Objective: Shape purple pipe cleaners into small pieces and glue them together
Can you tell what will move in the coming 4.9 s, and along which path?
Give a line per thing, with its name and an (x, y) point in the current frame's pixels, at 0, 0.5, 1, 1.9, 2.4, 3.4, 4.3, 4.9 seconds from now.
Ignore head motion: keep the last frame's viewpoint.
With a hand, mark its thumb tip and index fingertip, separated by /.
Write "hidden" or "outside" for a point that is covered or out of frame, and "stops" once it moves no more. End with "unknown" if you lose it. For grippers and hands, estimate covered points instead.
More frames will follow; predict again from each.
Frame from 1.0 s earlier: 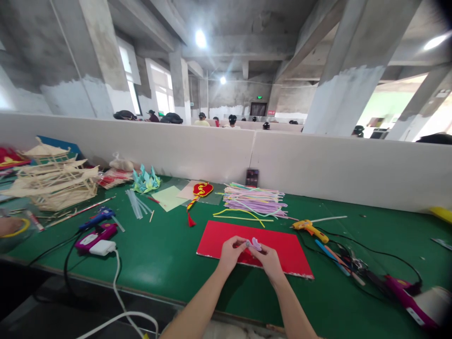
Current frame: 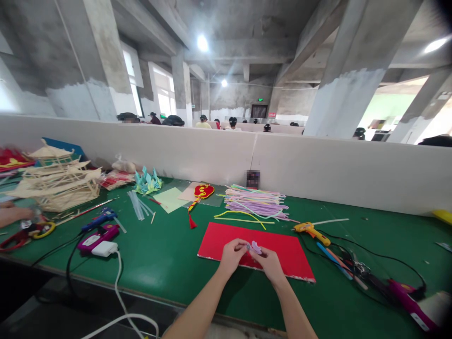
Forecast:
left hand: (248, 247)/(249, 245) (247, 246)/(248, 242) (248, 246)/(250, 255) (247, 248)/(250, 247) (244, 246)/(246, 246) (246, 244)/(248, 246) (246, 246)/(247, 246) (246, 247)/(250, 249)
right hand: (251, 251)/(249, 249) (251, 251)/(249, 249) (251, 252)/(249, 249) (251, 253)/(248, 250) (253, 249)/(251, 247) (258, 249)/(257, 248) stops

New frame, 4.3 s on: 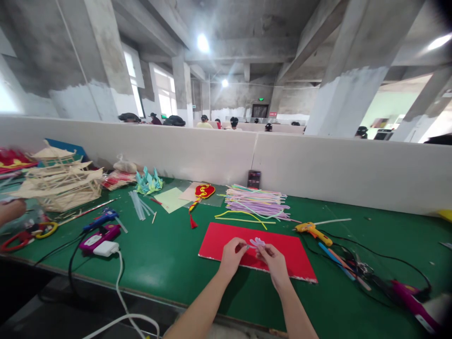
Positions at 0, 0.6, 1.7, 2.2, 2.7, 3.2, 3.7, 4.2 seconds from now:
right hand: (260, 248)/(259, 247) (260, 247)/(260, 247) (259, 249)/(260, 249) (260, 249)/(260, 249) (258, 249)/(259, 250) (254, 252)/(255, 253) (252, 254)/(254, 256) (250, 255)/(252, 257)

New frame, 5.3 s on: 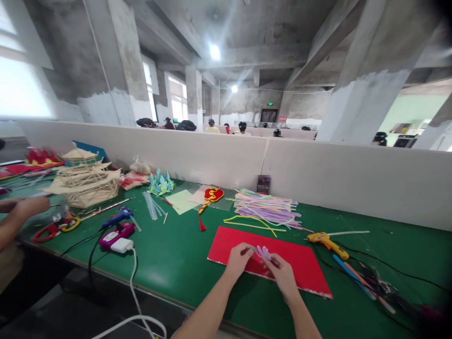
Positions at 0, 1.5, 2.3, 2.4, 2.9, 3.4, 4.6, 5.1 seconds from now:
left hand: (252, 248)/(256, 251) (250, 251)/(254, 246) (251, 250)/(255, 250) (251, 250)/(254, 250) (252, 249)/(253, 256) (258, 252)/(260, 262) (252, 249)/(251, 259) (253, 248)/(254, 253)

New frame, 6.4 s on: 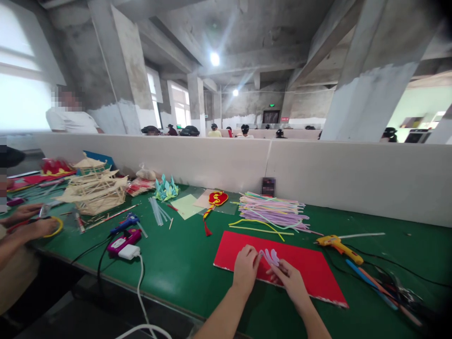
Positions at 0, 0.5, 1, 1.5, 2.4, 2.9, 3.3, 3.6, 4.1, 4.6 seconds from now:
left hand: (260, 254)/(262, 258) (259, 254)/(263, 255) (260, 254)/(264, 258) (258, 253)/(262, 255) (263, 259)/(265, 259) (265, 263)/(268, 262) (266, 264)/(268, 265) (265, 259)/(267, 264) stops

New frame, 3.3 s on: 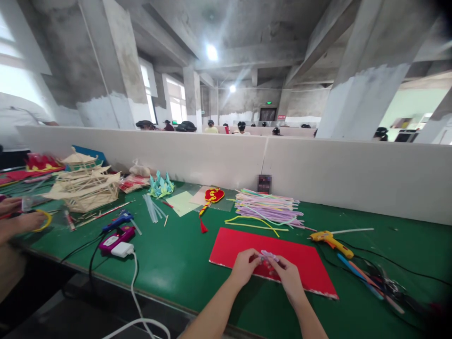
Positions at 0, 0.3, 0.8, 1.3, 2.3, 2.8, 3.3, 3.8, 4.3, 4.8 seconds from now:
left hand: (261, 259)/(263, 261) (260, 254)/(262, 259) (260, 256)/(261, 260) (260, 255)/(261, 259) (259, 253)/(261, 254) (257, 254)/(260, 253) (255, 253)/(258, 252) (258, 252)/(261, 251) (265, 255)/(265, 256) (268, 259)/(265, 258)

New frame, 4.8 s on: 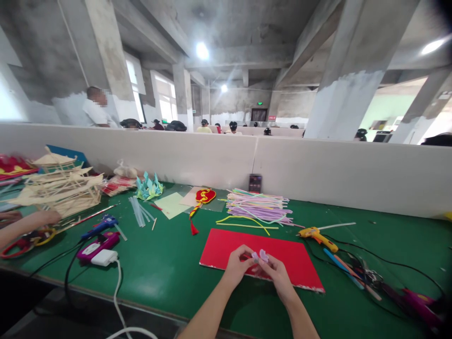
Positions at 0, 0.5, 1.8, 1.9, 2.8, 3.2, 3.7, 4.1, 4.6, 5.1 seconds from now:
left hand: (258, 258)/(255, 257) (255, 255)/(254, 256) (248, 251)/(250, 249) (249, 252)/(251, 250) (251, 253)/(251, 252) (251, 254)/(253, 256) (253, 253)/(254, 257) (252, 253)/(254, 257) (250, 253)/(251, 255) (250, 253)/(248, 252)
right hand: (260, 259)/(256, 261) (259, 257)/(255, 256) (256, 257)/(254, 259) (256, 257)/(254, 259) (258, 256)/(257, 257) (258, 256)/(257, 254) (260, 256)/(259, 255) (259, 255)/(260, 252) (261, 254)/(262, 255) (259, 256)/(258, 255)

